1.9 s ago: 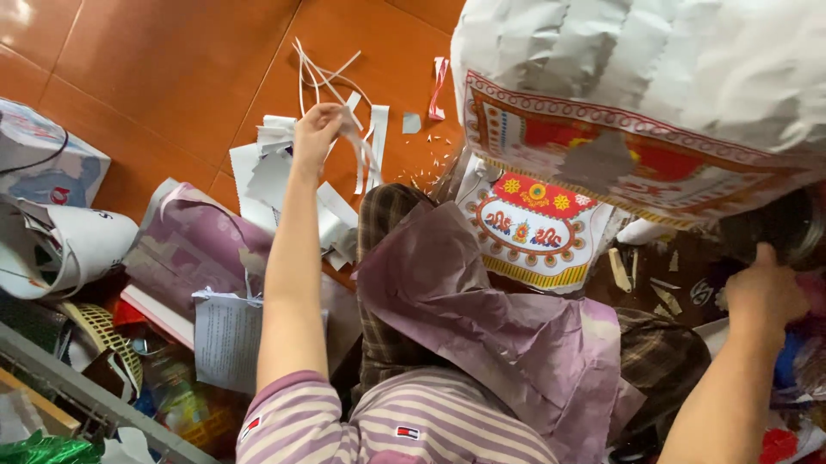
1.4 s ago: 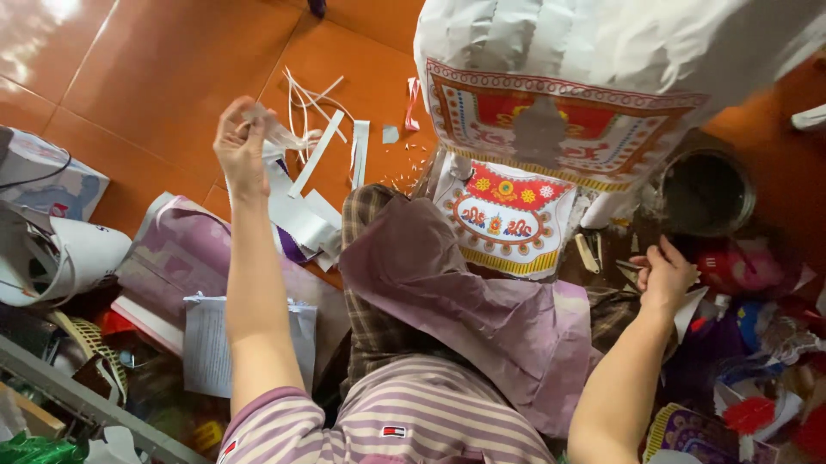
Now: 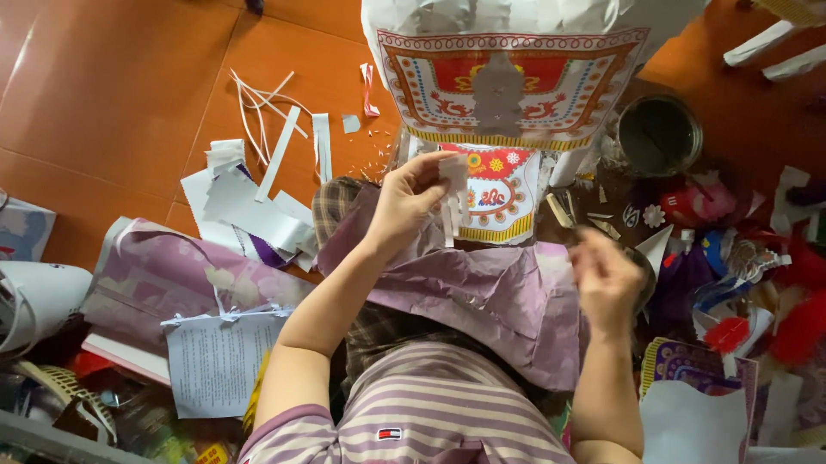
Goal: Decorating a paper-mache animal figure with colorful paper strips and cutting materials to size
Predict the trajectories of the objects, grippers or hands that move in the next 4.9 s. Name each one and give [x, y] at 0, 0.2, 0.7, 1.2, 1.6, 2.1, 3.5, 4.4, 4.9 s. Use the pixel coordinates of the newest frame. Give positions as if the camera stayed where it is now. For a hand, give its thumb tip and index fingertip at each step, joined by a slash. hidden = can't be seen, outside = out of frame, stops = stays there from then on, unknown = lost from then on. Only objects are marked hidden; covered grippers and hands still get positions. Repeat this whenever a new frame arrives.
white paper-mache horse: [503, 52] [503, 52] [503, 52] [547, 44] [642, 39] outside [733, 7] [574, 21] [527, 12]
fringed white paper piece: [453, 183] [431, 187] [330, 142] [348, 117] [521, 65] [521, 105] [590, 124] hidden hidden
thin glue brush: [574, 226] [666, 166] hidden hidden hidden hidden hidden hidden hidden
left hand: [450, 190]/[452, 153] [426, 195]/[430, 159] [328, 140]/[313, 112] [348, 116]/[347, 95] [509, 64]/[525, 32] [614, 98]/[635, 43] [493, 212]/[519, 171] [457, 151]/[444, 127] [442, 149]/[430, 126]
right hand: [586, 244]/[575, 230] [678, 218]/[676, 206] [480, 193]/[474, 162] [452, 184]/[456, 177] [494, 204]/[501, 196] [520, 207]/[523, 180] [519, 202]/[525, 192] [589, 156]/[610, 137] [590, 158]/[620, 134]

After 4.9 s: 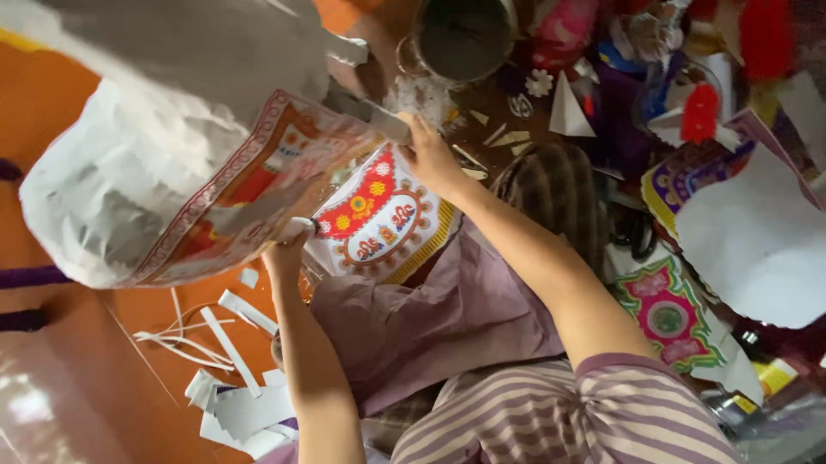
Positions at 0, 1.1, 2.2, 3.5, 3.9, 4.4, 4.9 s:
white paper-mache horse: [194, 174] [219, 186] stops
pink and green paper cutout: [666, 318] [666, 318] [625, 318] [388, 242] [371, 227] [378, 225] [369, 214]
small cream stapler: [470, 168] [470, 168] [470, 168] [470, 168] [431, 177] [442, 253] [454, 329]
left hand: [315, 231]/[290, 224] [492, 323]/[489, 306] [405, 219]/[407, 205] [388, 242]/[389, 234] [367, 229]/[368, 219] [370, 230]/[373, 221] [361, 221]/[356, 214]
right hand: [397, 151]/[394, 117] [605, 299]/[612, 300] [630, 302]/[651, 308] [448, 204]/[445, 193] [428, 183]/[433, 168] [450, 344]/[429, 330] [461, 69]/[473, 58]

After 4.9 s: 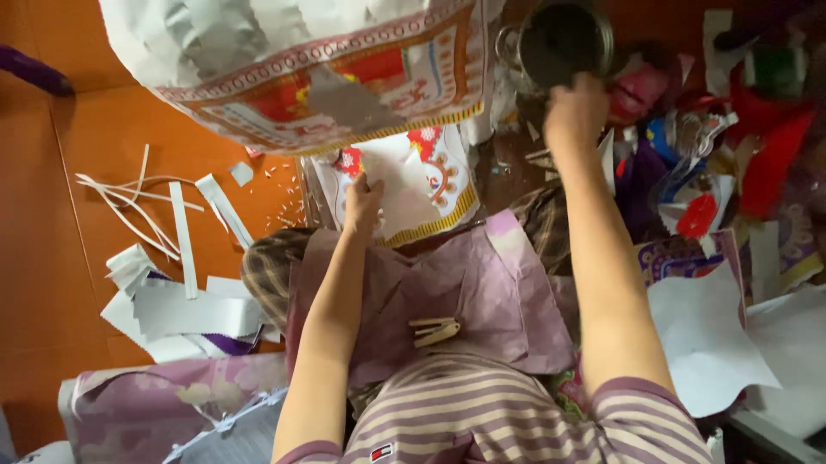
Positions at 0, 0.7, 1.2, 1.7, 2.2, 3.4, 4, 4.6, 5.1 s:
pink and green paper cutout: [400, 183] [407, 173] [400, 155] [400, 163] stops
thin glue brush: [568, 71] [457, 124] [387, 157] [421, 218] [455, 219] [561, 53] [553, 112] [445, 155] [407, 171]
left hand: [382, 185]/[378, 175] [375, 190]/[366, 152] [376, 186]/[379, 165] [396, 188]/[376, 163] [394, 192]/[375, 166] [419, 227]/[419, 207] [413, 217]/[413, 207] [427, 242]/[412, 204] [430, 238]/[413, 203]
right hand: [549, 84]/[563, 79] [547, 219]/[531, 207] [422, 194]/[408, 171] [467, 237]/[450, 230] [489, 237]/[473, 224] [591, 88]/[585, 72] [564, 126]/[550, 119] [488, 169]/[474, 162] [448, 175]/[440, 170]

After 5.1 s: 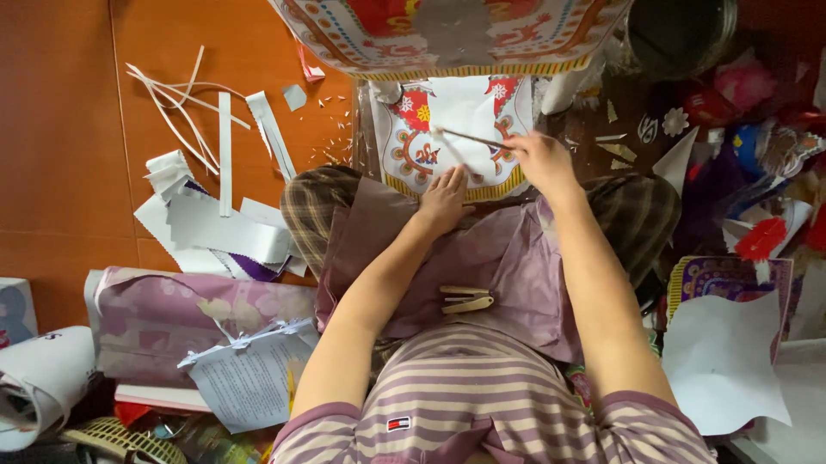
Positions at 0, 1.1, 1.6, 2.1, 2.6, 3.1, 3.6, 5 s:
pink and green paper cutout: [462, 125] [462, 125] [462, 125] [462, 125] [462, 125] [470, 107] [442, 85] outside
thin glue brush: [472, 139] [530, 109] [502, 109] [508, 138] [612, 155] hidden hidden hidden
left hand: [475, 213]/[465, 174] [485, 207]/[467, 174] [484, 208]/[469, 173] [484, 214]/[470, 177] [478, 202]/[468, 168] [467, 149]/[469, 151] [411, 117]/[398, 79] outside
right hand: [516, 153]/[507, 146] [542, 133]/[534, 128] [508, 126]/[506, 121] [546, 164]/[539, 158] [648, 188]/[632, 173] [503, 151]/[507, 101] [496, 85]/[495, 60] outside

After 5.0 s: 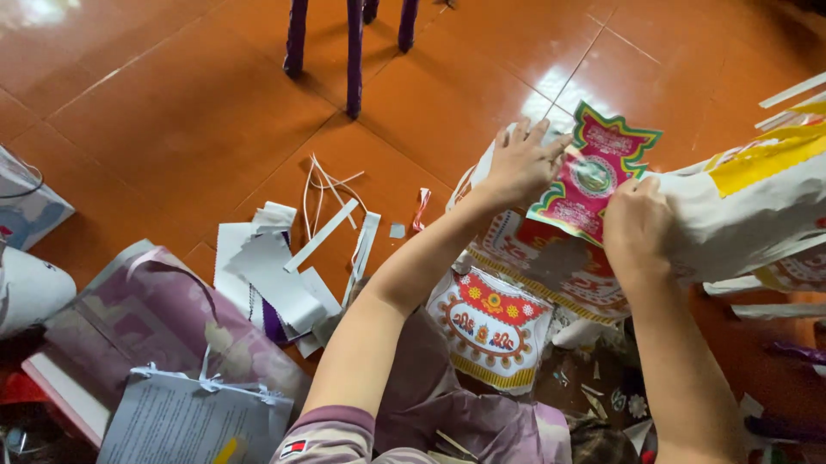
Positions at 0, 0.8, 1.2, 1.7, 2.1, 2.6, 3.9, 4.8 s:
pink and green paper cutout: [594, 174] [574, 189] [564, 176] [573, 180] [574, 178] [539, 194] stops
bunch of thin white paper strips: [323, 191] [323, 191] [323, 191] [323, 191] [323, 191] [339, 184] [300, 145] [453, 343]
left hand: [566, 156]/[571, 134] [552, 164]/[558, 137] [567, 182]/[568, 141] [532, 220]/[562, 149] [518, 220]/[557, 143] [329, 192]/[334, 181] [299, 142]/[272, 122] [461, 310]/[462, 295]
right hand: [626, 201]/[636, 192] [575, 121]/[566, 134] [577, 168]/[595, 143] [567, 231]/[617, 175] [588, 251]/[623, 188] [615, 408]/[618, 404] [609, 413]/[610, 418] [471, 319]/[477, 308]

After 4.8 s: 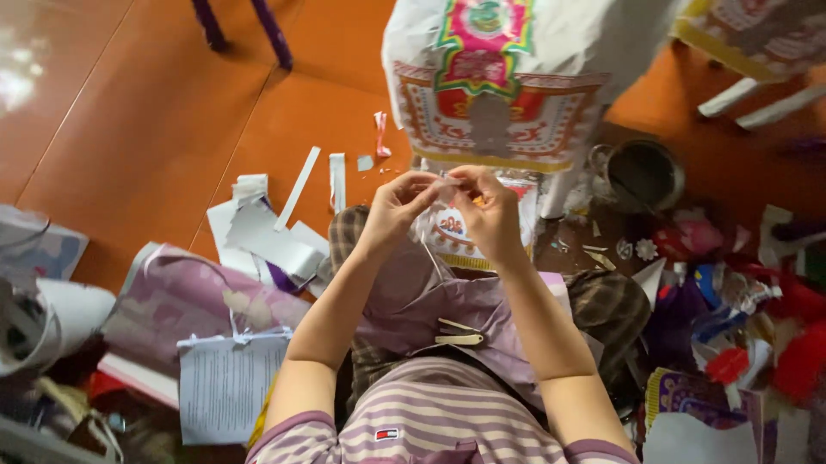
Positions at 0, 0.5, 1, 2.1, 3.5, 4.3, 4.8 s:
white paper-mache horse: [497, 77] [497, 77] [497, 77] [497, 77] [581, 27] [570, 36] [584, 58]
bunch of thin white paper strips: [436, 219] [326, 221] [470, 242] [568, 308] [563, 347] stops
left hand: [442, 191]/[439, 177] [281, 171]/[279, 165] [463, 231]/[476, 210] [550, 278]/[554, 271] [466, 174]/[466, 151] [466, 161]/[465, 139] [476, 172]/[465, 132]
right hand: [448, 193]/[449, 180] [585, 174]/[587, 168] [475, 225]/[476, 220] [573, 331]/[571, 319] [557, 159]/[581, 157] [555, 175]/[573, 165] [579, 205]/[604, 183]

